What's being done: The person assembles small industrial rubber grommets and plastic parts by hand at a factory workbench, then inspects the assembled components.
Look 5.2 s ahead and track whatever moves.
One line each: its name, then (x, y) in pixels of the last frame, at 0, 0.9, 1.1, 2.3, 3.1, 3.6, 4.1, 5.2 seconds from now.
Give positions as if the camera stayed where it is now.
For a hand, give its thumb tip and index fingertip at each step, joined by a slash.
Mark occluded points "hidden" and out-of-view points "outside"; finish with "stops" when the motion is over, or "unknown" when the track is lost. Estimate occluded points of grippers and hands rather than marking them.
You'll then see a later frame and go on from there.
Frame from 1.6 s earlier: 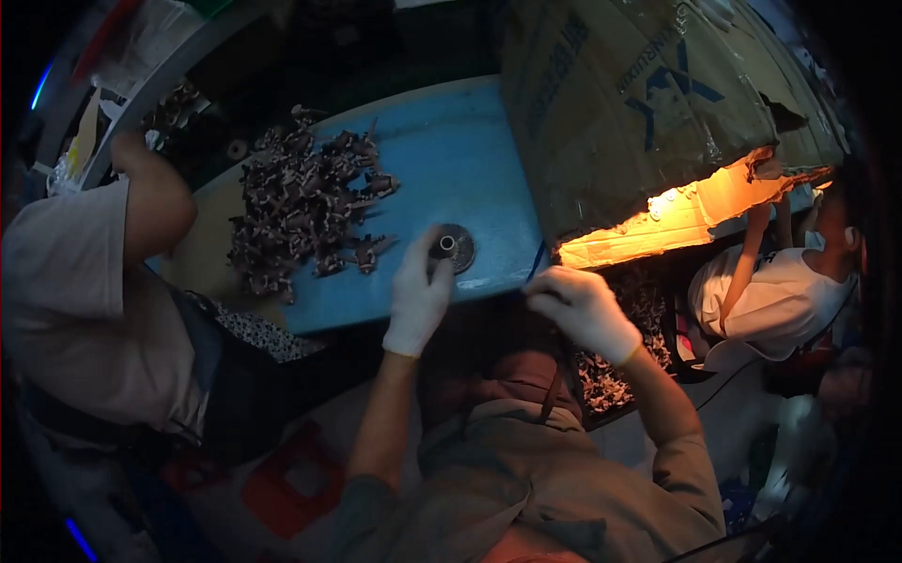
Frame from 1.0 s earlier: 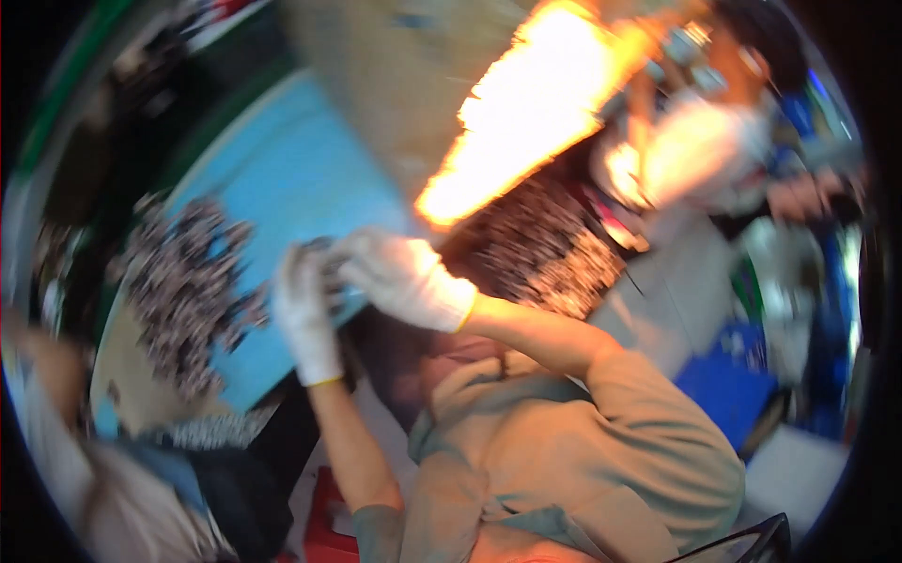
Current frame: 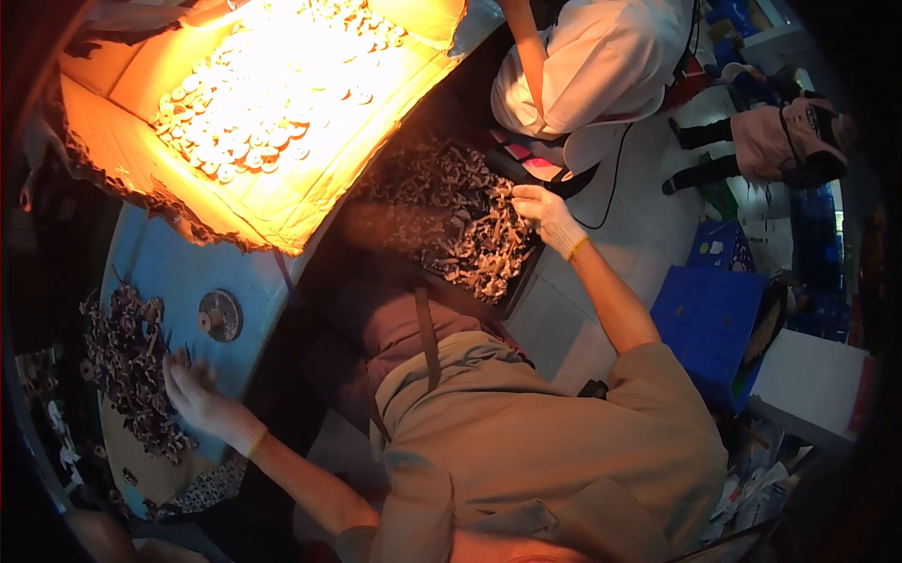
small brown plastic figurine: (516, 205) (258, 333) (233, 323) hidden hidden hidden hidden hidden
left hand: (173, 368)/(170, 353) (250, 354)/(260, 333) (229, 347)/(228, 326) (208, 359)/(222, 335) (173, 368)/(159, 360) (200, 338)/(197, 329) (211, 326)/(208, 305) (189, 320)/(195, 310)
right hand: (516, 206)/(511, 194) (280, 371)/(247, 326) (233, 339)/(227, 301) (229, 377)/(225, 351) (349, 233)/(348, 218) (308, 90)/(299, 66) (227, 321)/(227, 305) (483, 240)/(476, 227)

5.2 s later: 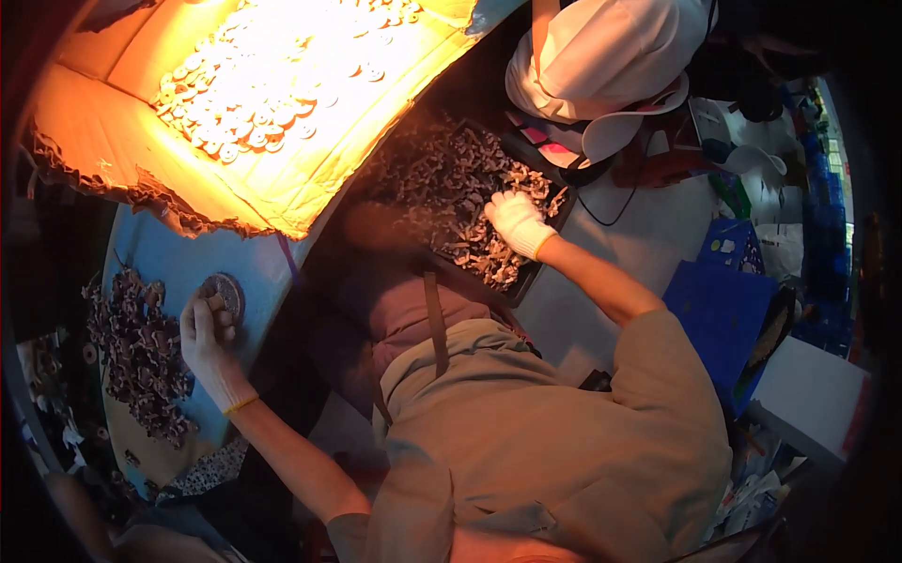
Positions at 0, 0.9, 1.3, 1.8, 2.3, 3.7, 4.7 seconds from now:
small brown plastic figurine: hidden (383, 275) (217, 275) hidden hidden hidden hidden
left hand: (196, 298)/(203, 288) (228, 284)/(222, 271) (231, 283)/(221, 266) (177, 290)/(179, 266) (177, 281)/(189, 257) (159, 346)/(138, 341) (219, 312)/(212, 299)
right hand: (502, 226)/(495, 213) (376, 265)/(360, 271) (207, 293)/(198, 251) (236, 279)/(230, 260) (229, 273)/(219, 256) (353, 69)/(344, 54) (384, 35)/(391, 30)

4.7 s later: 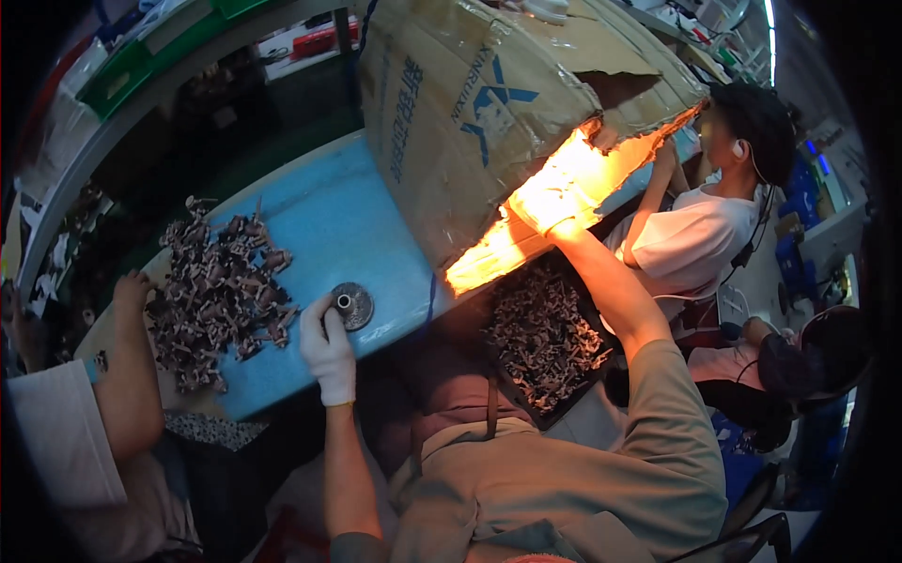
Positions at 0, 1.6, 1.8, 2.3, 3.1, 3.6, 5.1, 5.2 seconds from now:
small brown plastic figurine: hidden hidden hidden (559, 372) (555, 326) (340, 292) (391, 347) (412, 348)
left hand: (329, 312)/(328, 298) (332, 298)/(322, 285) (326, 299)/(313, 285) (322, 302)/(311, 286) (342, 307)/(329, 290) (364, 308)/(349, 287) (382, 324)/(381, 310) (392, 336)/(385, 313)
right hand: (537, 186)/(542, 185) (592, 382)/(594, 377) (568, 397)/(558, 381) (557, 385)/(553, 369) (550, 336)/(548, 314) (357, 293)/(364, 268) (380, 318)/(373, 304) (392, 331)/(389, 330)

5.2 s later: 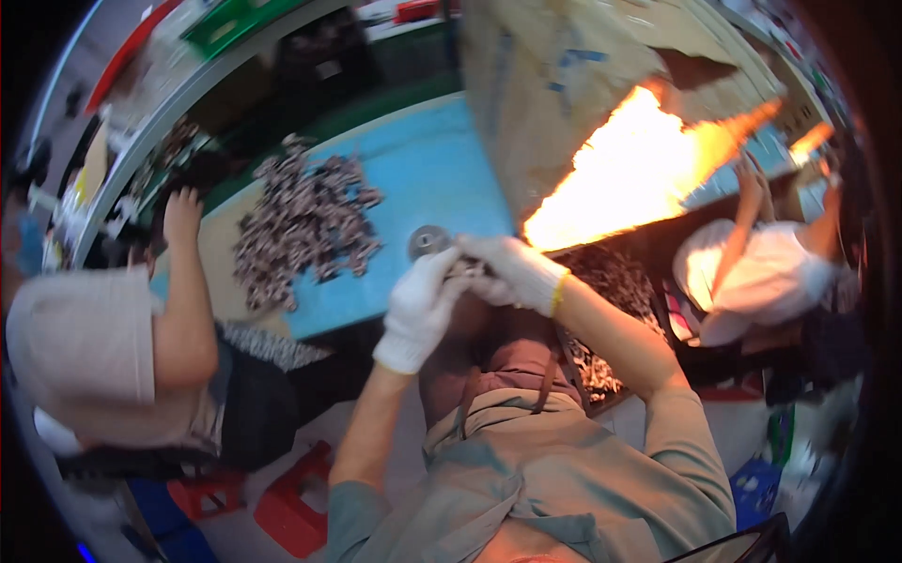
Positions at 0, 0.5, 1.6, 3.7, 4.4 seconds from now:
small brown plastic figurine: (469, 267) (384, 199) (387, 184) stops
small brown plastic figurine: hidden hidden hidden (448, 282) (410, 226)
left hand: (452, 275)/(448, 252) (374, 218)/(361, 201) (431, 251)/(406, 220) (464, 298)/(454, 277) (436, 251)/(422, 235)
right hand: (452, 269)/(450, 272) (572, 322)/(564, 333) (471, 268)/(468, 259) (487, 316)/(472, 291) (421, 232)/(438, 214)

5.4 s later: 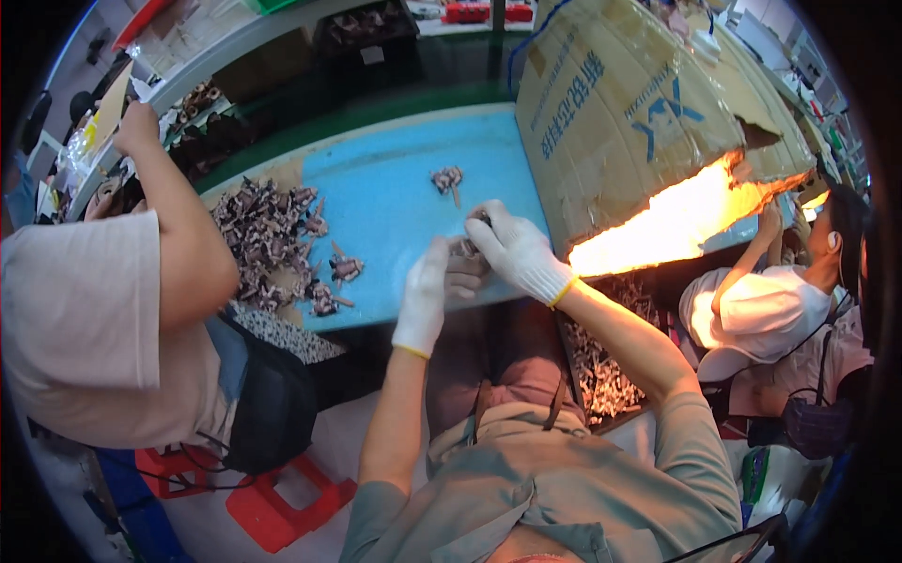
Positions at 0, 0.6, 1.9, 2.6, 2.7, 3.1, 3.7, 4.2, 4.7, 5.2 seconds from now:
small brown plastic figurine: (447, 180) (447, 180) (426, 191) (386, 217) (350, 221) stops
small brown plastic figurine: (475, 234) (360, 221) (409, 198) (409, 198) (409, 198) (409, 198) hidden hidden hidden hidden
left hand: (435, 236)/(455, 238) (355, 226)/(327, 210) (437, 194)/(416, 169) (401, 211)/(380, 184) (428, 227)/(408, 205) (450, 263)/(435, 241) (396, 245)/(380, 231) (458, 268)/(449, 249) (456, 258)/(445, 243) (463, 237)/(449, 227)
right hand: (469, 241)/(472, 221) (488, 320)/(484, 296) (604, 386)/(610, 378) (632, 273)/(633, 270) (633, 219)/(634, 214) (625, 192)/(624, 194) (611, 240)/(610, 237) (466, 264)/(463, 250) (480, 267)/(469, 247) (613, 381)/(616, 367)

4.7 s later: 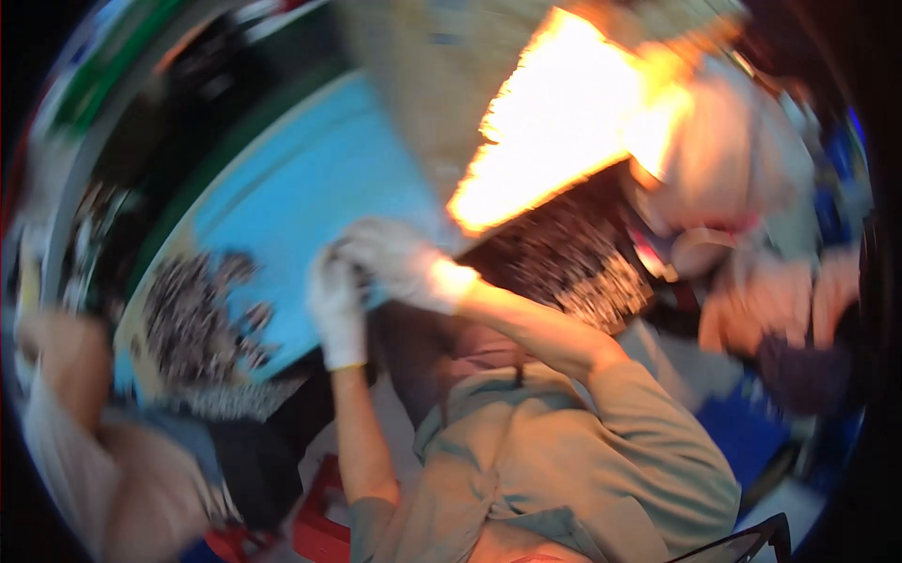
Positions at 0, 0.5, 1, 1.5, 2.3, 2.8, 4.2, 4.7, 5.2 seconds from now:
small brown plastic figurine: hidden hidden hidden (582, 270) (409, 283) (383, 210) (290, 246) (236, 248) (236, 248)
left hand: (346, 258)/(334, 244) (343, 235)/(331, 226) (349, 237)/(333, 223) (356, 235)/(337, 218) (399, 309)/(391, 282) (379, 241)/(362, 222) (279, 261)/(274, 247) (328, 255)/(319, 242) (344, 254)/(338, 236)
right hand: (371, 259)/(348, 247) (585, 301)/(584, 285) (585, 287)/(579, 280) (591, 273)/(587, 262) (414, 288)/(411, 267) (362, 223)/(379, 197) (328, 275)/(335, 244) (527, 84)/(531, 85) (487, 218)/(482, 220)

